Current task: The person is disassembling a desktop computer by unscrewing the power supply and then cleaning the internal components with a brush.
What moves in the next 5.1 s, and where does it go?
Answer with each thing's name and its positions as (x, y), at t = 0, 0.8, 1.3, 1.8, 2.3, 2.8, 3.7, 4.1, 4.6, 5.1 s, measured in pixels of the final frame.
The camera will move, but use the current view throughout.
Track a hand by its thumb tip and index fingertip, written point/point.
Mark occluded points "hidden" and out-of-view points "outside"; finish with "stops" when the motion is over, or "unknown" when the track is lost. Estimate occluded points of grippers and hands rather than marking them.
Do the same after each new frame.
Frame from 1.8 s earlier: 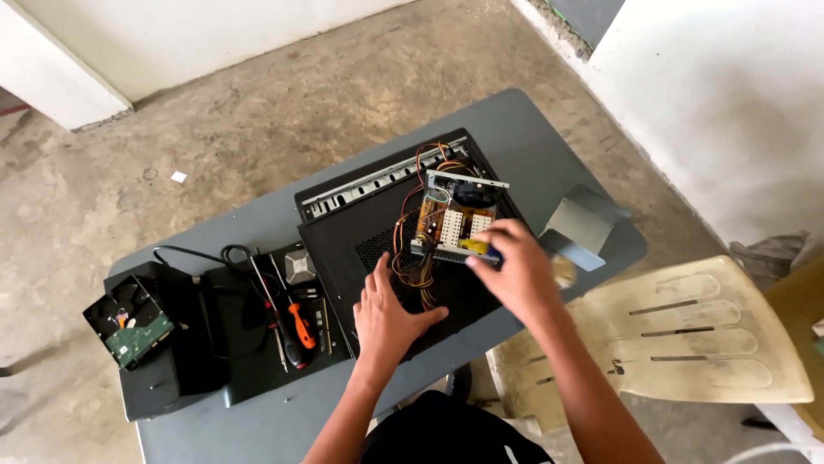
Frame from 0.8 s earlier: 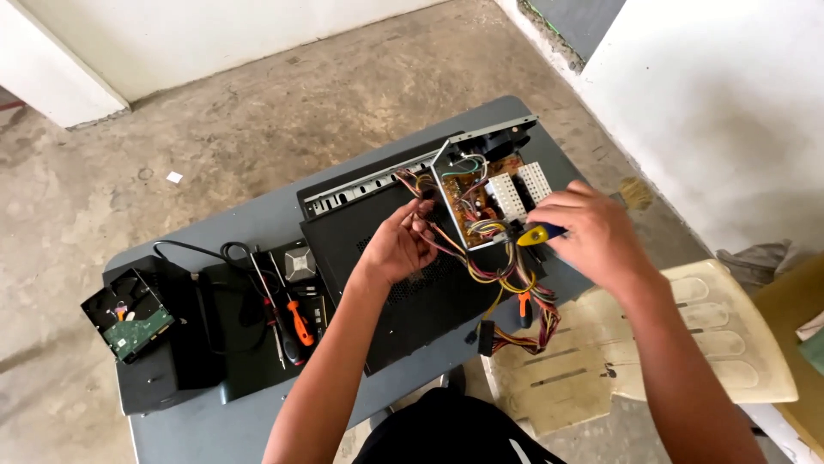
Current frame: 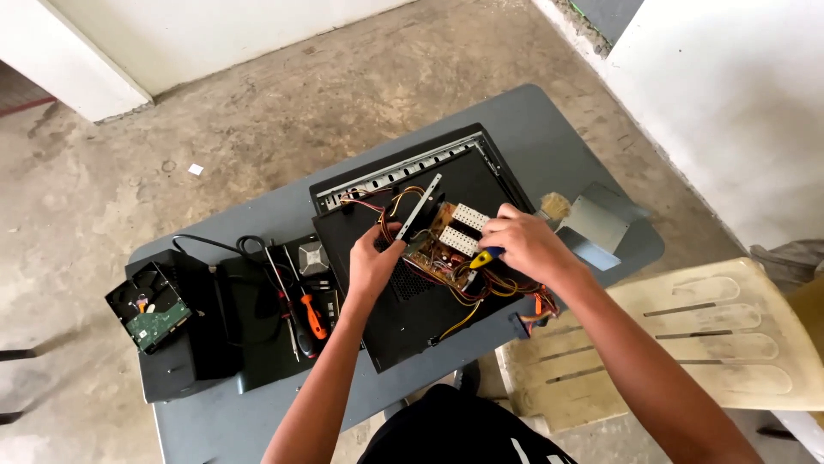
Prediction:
paintbrush with blue and yellow handle: (515, 238) (485, 208) (491, 205) (499, 211) (475, 209) (454, 211) (452, 225) (478, 211) (473, 204) (472, 203)
left hand: (405, 246)/(401, 228) (428, 191)/(423, 187) (431, 191)/(433, 203) (430, 191)/(432, 202) (429, 193)/(429, 202) (413, 208)/(422, 211) (408, 210)/(420, 211) (411, 215)/(420, 207) (405, 220)/(422, 203) (407, 221)/(421, 208)
right hand: (502, 253)/(487, 248) (478, 211)/(480, 216) (488, 201)/(486, 207) (490, 199)/(499, 222) (475, 205)/(472, 209) (466, 198)/(460, 196) (455, 215)/(451, 216) (478, 212)/(471, 210) (475, 206)/(469, 200) (474, 205)/(465, 200)

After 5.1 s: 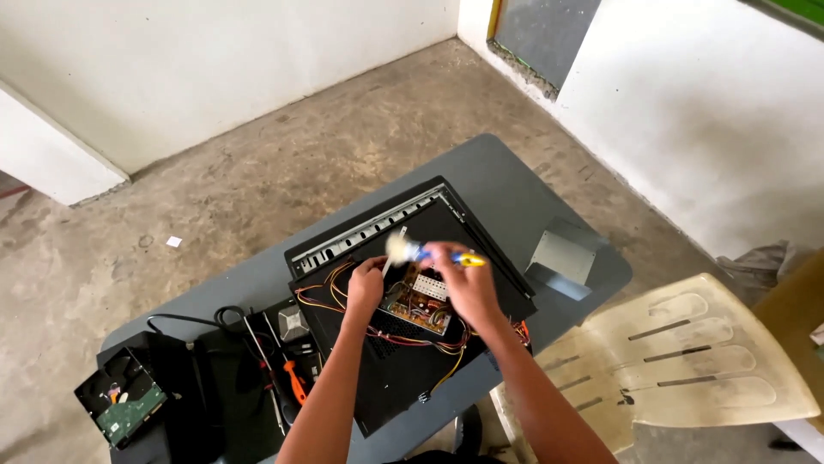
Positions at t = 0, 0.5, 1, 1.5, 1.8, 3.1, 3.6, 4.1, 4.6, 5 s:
paintbrush with blue and yellow handle: (434, 254) (500, 315) (514, 294) (503, 323) (509, 314) (552, 377) (553, 348) (554, 324) (547, 322) (542, 323)
left hand: (378, 276)/(391, 262) (399, 251)/(395, 252) (401, 250)/(395, 253) (400, 254)/(394, 253) (402, 254)/(394, 253) (342, 419)/(343, 409) (354, 396)/(357, 386) (377, 405)/(372, 391) (381, 402)/(375, 388) (330, 434)/(325, 421)
right hand: (435, 256)/(428, 251) (510, 302)/(493, 301) (522, 293)/(503, 292) (513, 307)/(491, 311) (522, 302)/(501, 298) (563, 381)/(554, 380) (793, 373)/(767, 355) (563, 361)/(543, 327) (560, 340)/(540, 305) (548, 346)/(546, 307)

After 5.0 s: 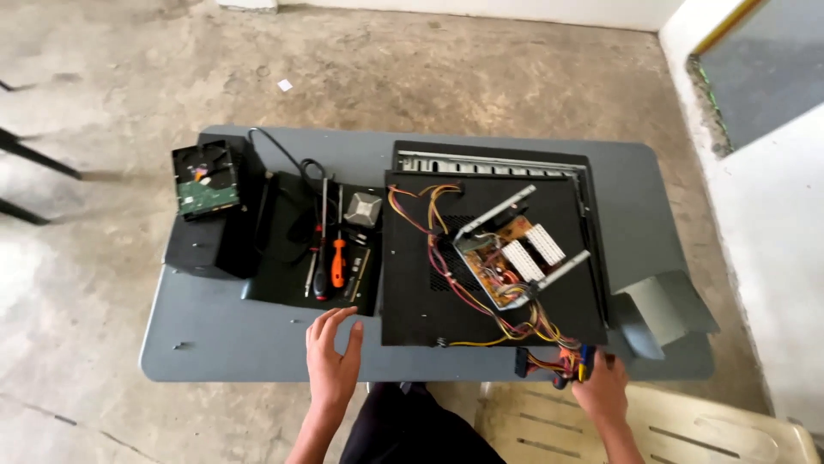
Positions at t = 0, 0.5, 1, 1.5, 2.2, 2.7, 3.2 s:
large screwdriver with orange and black handle: (565, 356) (565, 356) (582, 365) (640, 366) (539, 421) (626, 375) (602, 352)
left hand: (357, 327)/(357, 313) (319, 349)/(323, 342) (418, 322)/(419, 306) (426, 313)/(428, 306) (428, 318)/(432, 311) (422, 322)/(425, 315) (420, 324)/(422, 312)
right hand: (578, 383)/(599, 348) (560, 366)/(570, 364) (582, 374)/(587, 363) (636, 375)/(634, 369) (545, 444)/(536, 416) (622, 387)/(628, 372) (628, 345)/(631, 340)

